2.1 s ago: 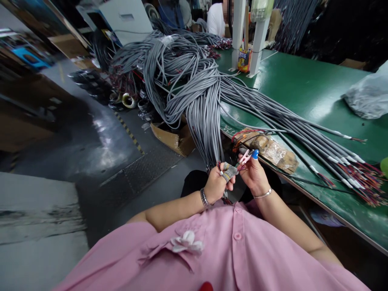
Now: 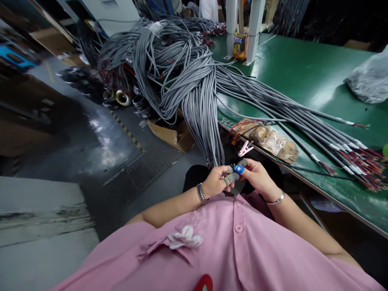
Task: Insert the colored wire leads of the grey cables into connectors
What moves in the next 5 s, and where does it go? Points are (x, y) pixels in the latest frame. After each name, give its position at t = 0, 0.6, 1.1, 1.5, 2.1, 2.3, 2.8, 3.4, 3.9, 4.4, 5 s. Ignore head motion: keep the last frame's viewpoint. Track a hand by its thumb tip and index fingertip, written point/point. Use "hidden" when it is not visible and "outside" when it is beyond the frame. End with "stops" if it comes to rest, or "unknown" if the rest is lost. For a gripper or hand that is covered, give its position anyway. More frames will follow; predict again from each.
left hand: (239, 177)/(234, 181) (234, 169)/(230, 179) (235, 171)/(231, 180) (232, 166)/(232, 173) (237, 162)/(235, 169) (237, 163)/(235, 170) (235, 162)/(233, 169) (236, 162)/(233, 170) (234, 161)/(233, 167) (235, 160)/(234, 167) (236, 172)/(233, 177)
right hand: (236, 168)/(239, 171) (238, 167)/(238, 169) (236, 165)/(237, 168) (257, 149)/(245, 155) (255, 143)/(245, 149) (257, 143)/(244, 149) (255, 145)/(245, 150) (259, 143)/(244, 149) (256, 144)/(243, 148) (253, 143)/(244, 148) (241, 165)/(239, 168)

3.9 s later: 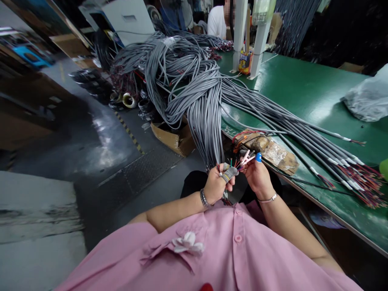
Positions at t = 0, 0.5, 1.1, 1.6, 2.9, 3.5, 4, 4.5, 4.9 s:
left hand: (235, 169)/(234, 175) (237, 169)/(235, 175) (237, 180)/(234, 185) (241, 189)/(236, 190) (233, 173)/(231, 179) (234, 173)/(231, 182) (233, 173)/(231, 182) (232, 171)/(228, 179) (239, 171)/(236, 176)
right hand: (257, 154)/(245, 157) (255, 153)/(246, 157) (243, 174)/(241, 176) (238, 176)/(239, 180) (240, 175)/(241, 176) (239, 171)/(240, 174) (238, 173)/(239, 175) (252, 165)/(245, 170) (257, 156)/(245, 163)

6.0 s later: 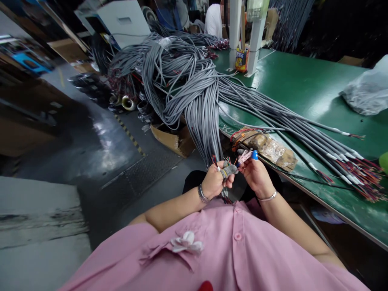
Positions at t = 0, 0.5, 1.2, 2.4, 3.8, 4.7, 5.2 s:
left hand: (235, 167)/(232, 173) (236, 168)/(233, 173) (234, 166)/(231, 172) (233, 164)/(231, 170) (233, 172)/(229, 179) (230, 170)/(228, 175) (235, 167)/(233, 173)
right hand: (254, 152)/(243, 156) (254, 152)/(244, 156) (253, 152)/(244, 155) (253, 151)/(244, 154) (239, 171)/(238, 172) (247, 162)/(244, 166) (252, 150)/(244, 156)

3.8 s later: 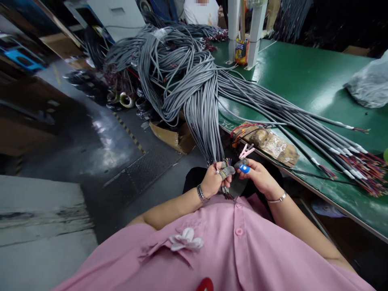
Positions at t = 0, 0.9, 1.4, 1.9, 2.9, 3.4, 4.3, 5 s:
left hand: (234, 168)/(229, 175) (230, 166)/(229, 171) (236, 163)/(234, 169) (238, 164)/(235, 170) (234, 161)/(231, 168) (235, 162)/(230, 170) (230, 177)/(232, 174) (240, 189)/(238, 188)
right hand: (240, 167)/(238, 168) (248, 158)/(245, 162) (253, 146)/(245, 151) (253, 146)/(245, 152) (253, 148)/(244, 152) (256, 148)/(247, 155) (236, 177)/(235, 171) (236, 179)/(238, 178)

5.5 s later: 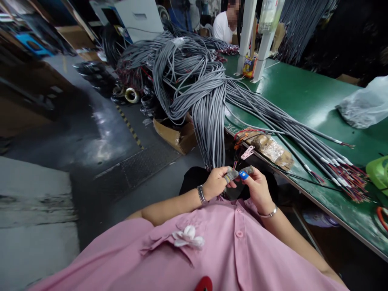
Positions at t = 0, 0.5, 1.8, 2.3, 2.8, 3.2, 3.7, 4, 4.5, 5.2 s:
left hand: (238, 174)/(238, 179) (238, 175)/(236, 179) (238, 172)/(234, 176) (235, 169)/(233, 173) (232, 165)/(231, 170) (233, 167)/(230, 172) (234, 167)/(230, 173) (232, 166)/(229, 172) (237, 165)/(235, 170) (241, 167)/(237, 170)
right hand: (241, 174)/(242, 176) (238, 168)/(240, 170) (238, 167)/(239, 169) (238, 166)/(239, 168) (236, 170)/(238, 173) (240, 167)/(239, 167) (239, 166)/(240, 169) (252, 160)/(248, 164) (256, 151)/(246, 157) (260, 148)/(246, 152)

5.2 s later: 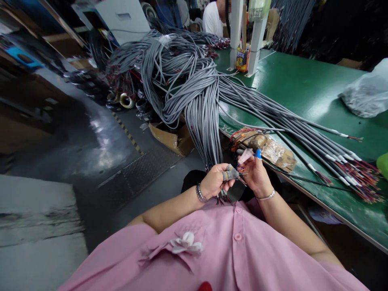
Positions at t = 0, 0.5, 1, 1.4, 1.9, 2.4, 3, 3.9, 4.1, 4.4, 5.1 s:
left hand: (237, 173)/(234, 177) (234, 170)/(232, 175) (235, 170)/(232, 176) (233, 170)/(231, 175) (234, 170)/(232, 174) (232, 171)/(231, 176) (231, 167)/(231, 171) stops
right hand: (258, 150)/(243, 155) (254, 151)/(243, 156) (256, 150)/(244, 156) (253, 152)/(244, 155) (254, 151)/(246, 156) (257, 151)/(245, 156) (250, 154)/(245, 158) (253, 150)/(246, 154) (253, 150)/(246, 154) (258, 152)/(245, 156) (252, 153)/(246, 154)

